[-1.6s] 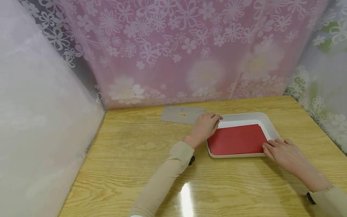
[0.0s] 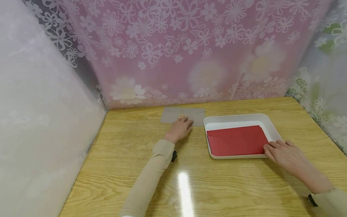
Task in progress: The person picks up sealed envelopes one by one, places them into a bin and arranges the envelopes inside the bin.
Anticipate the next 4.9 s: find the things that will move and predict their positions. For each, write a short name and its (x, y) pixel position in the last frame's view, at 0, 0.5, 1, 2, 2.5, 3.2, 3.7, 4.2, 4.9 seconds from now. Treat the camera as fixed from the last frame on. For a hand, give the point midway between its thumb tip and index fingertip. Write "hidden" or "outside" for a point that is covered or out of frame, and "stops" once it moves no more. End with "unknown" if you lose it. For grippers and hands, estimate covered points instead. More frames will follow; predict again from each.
gray envelope with gold seal: (183, 116) (181, 121) (180, 127) (180, 138) (180, 142) (180, 143) (178, 141) (175, 134) (205, 116)
left hand: (196, 124) (194, 129) (196, 136) (198, 150) (191, 146) (178, 140) (175, 137) (170, 125) (195, 106)

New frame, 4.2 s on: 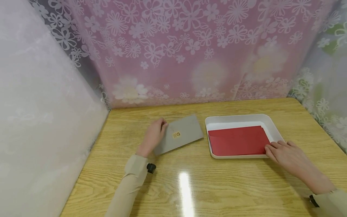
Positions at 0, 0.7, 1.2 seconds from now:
gray envelope with gold seal: (177, 134) (206, 115) (236, 125)
left hand: (171, 125) (196, 106) (225, 115)

